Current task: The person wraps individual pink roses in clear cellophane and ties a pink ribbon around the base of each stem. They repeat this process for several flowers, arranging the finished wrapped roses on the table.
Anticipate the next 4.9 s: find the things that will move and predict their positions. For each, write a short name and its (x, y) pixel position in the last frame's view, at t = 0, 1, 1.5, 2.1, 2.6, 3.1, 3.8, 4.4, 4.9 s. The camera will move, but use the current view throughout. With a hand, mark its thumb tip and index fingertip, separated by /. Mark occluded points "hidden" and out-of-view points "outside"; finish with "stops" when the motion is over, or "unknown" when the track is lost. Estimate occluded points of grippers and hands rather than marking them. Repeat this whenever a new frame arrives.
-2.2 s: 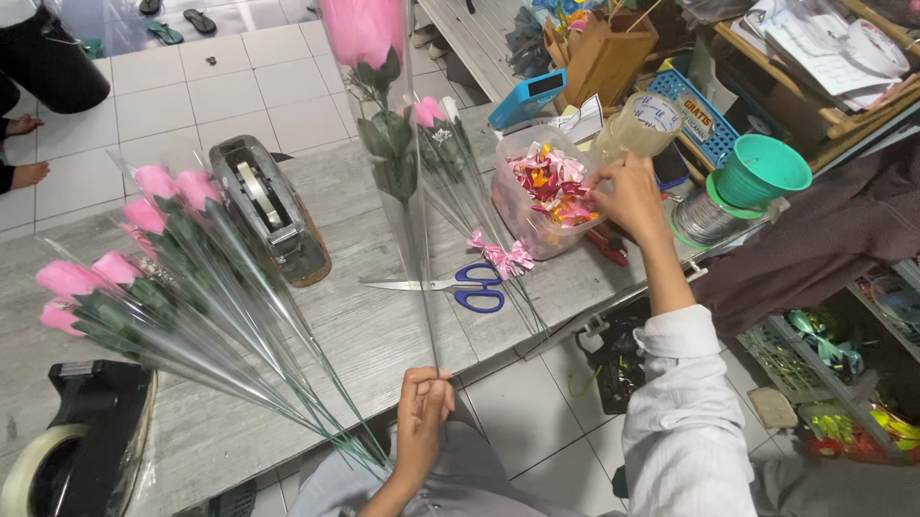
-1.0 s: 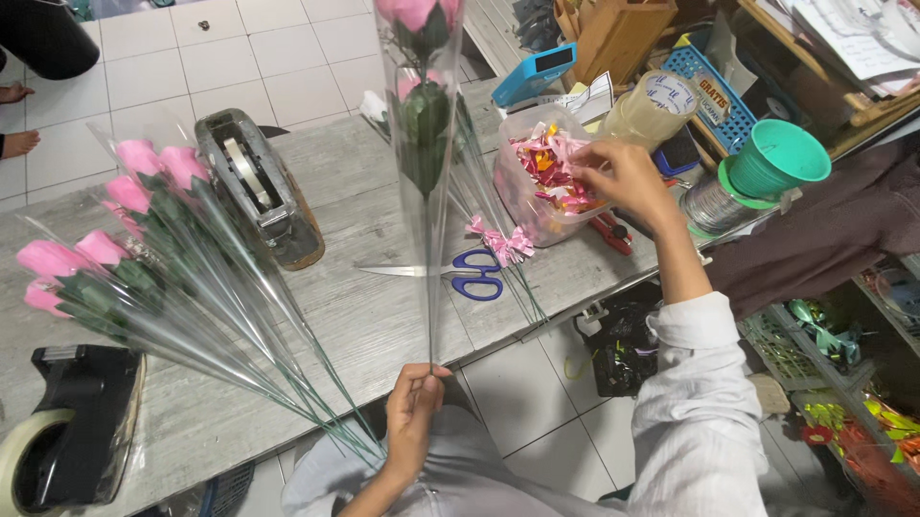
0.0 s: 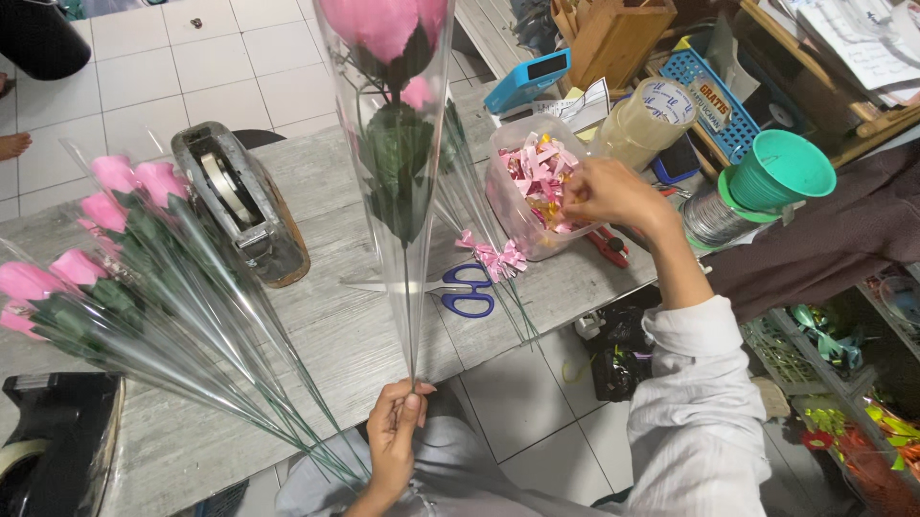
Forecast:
pink rose in clear cellophane: (401, 187) (451, 187) (441, 191) (441, 195) (413, 186) (372, 161) (181, 180) (198, 174) (69, 240)
light pink ribbon bow: hidden (593, 176) (602, 147) (549, 189) (511, 220) (581, 227) (397, 397) (351, 395) (354, 384)
magenta ribbon bow: hidden (486, 238) (486, 238) (489, 222) (491, 207) hidden hidden hidden hidden
left hand: (412, 397)/(429, 391) (420, 407)/(433, 407) (414, 414)/(427, 414) (404, 419)/(420, 418) (397, 419)/(416, 414) (408, 408)/(424, 407) (377, 417)/(364, 401) (349, 408)/(342, 407) (341, 407)/(330, 410)
right hand: (570, 213)/(574, 216) (618, 172)/(610, 178) (617, 140)/(627, 147) (486, 228)/(489, 238) (516, 209)/(502, 203) (553, 236)/(550, 258) (383, 399)/(340, 418) (313, 426)/(290, 404) (358, 406)/(351, 396)

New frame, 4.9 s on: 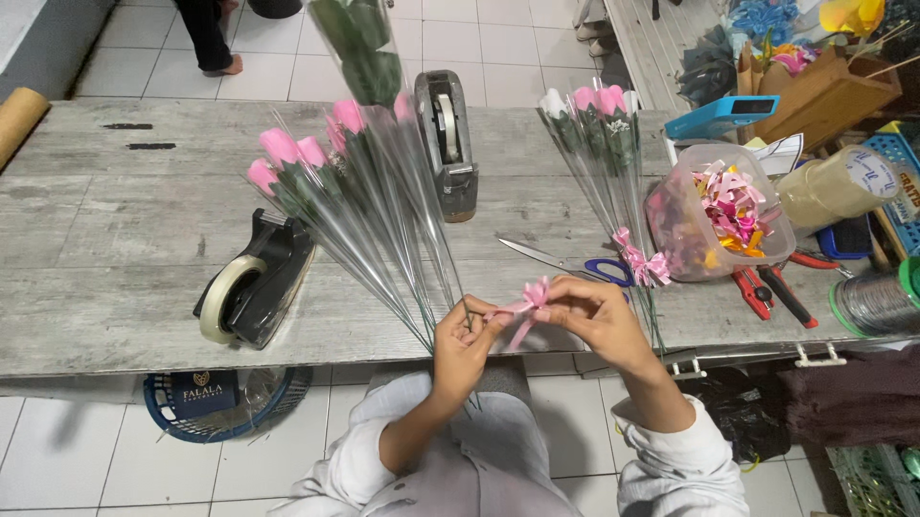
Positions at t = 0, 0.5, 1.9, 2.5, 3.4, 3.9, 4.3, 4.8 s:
pink rose in clear cellophane: (385, 108) (440, 105) (593, 134) (603, 140) (626, 150) (634, 172) (649, 193) (696, 242)
light pink ribbon bow: (533, 299) (518, 310) (527, 340) (506, 322) (481, 320) (485, 327) (485, 340) (497, 339)
left hand: (510, 316)/(500, 315) (498, 315)/(493, 308) (478, 319)/(486, 321) (490, 330)/(509, 328) (482, 325)/(486, 334) (488, 334)/(491, 335) (484, 346)/(487, 357) (500, 342)/(491, 364)
right hand: (536, 315)/(533, 305) (519, 321)/(521, 317) (536, 340)/(531, 336) (515, 328)/(520, 317) (503, 314)/(495, 319) (499, 327)/(480, 317) (496, 343)/(481, 323) (512, 347)/(506, 339)

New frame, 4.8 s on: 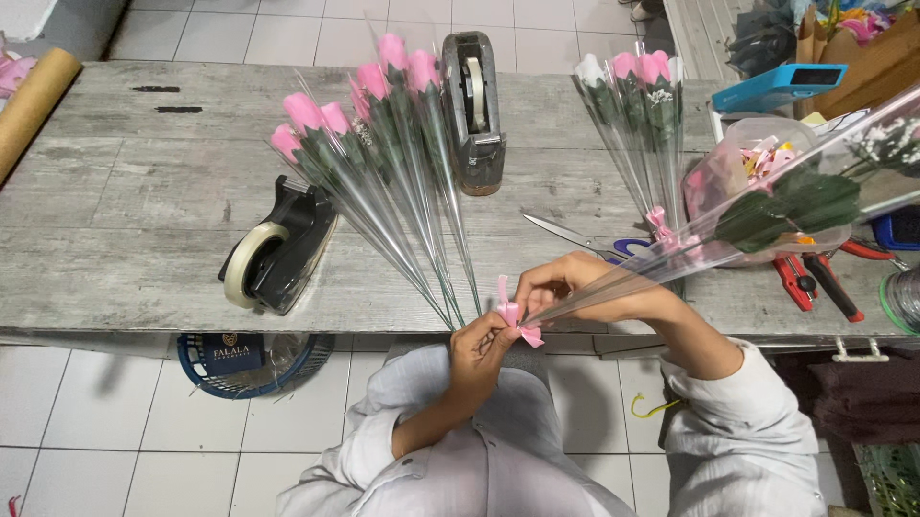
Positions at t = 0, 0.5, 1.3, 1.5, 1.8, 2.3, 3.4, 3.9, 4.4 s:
pink rose in clear cellophane: (740, 227) (725, 215) (714, 192) (661, 140) (678, 146) (751, 220) (638, 129) (657, 135) (701, 166)
light pink ribbon bow: (516, 320) (515, 319) (513, 316) (501, 305) (509, 314) (516, 320) (512, 317) (510, 321) (517, 330)
left hand: (519, 323)/(508, 345) (515, 324)/(512, 342) (510, 318)/(508, 337) (499, 308)/(500, 328) (505, 315)/(507, 334) (512, 317)/(510, 336) (502, 314)/(504, 338) (499, 310)/(500, 339) (506, 318)/(507, 346)
right hand: (531, 329)/(525, 321) (517, 322)/(515, 310) (523, 326)/(515, 319) (509, 313)/(512, 307) (524, 325)/(522, 320) (543, 314)/(523, 317) (509, 318)/(508, 308) (511, 323)/(517, 319) (522, 333)/(518, 327)

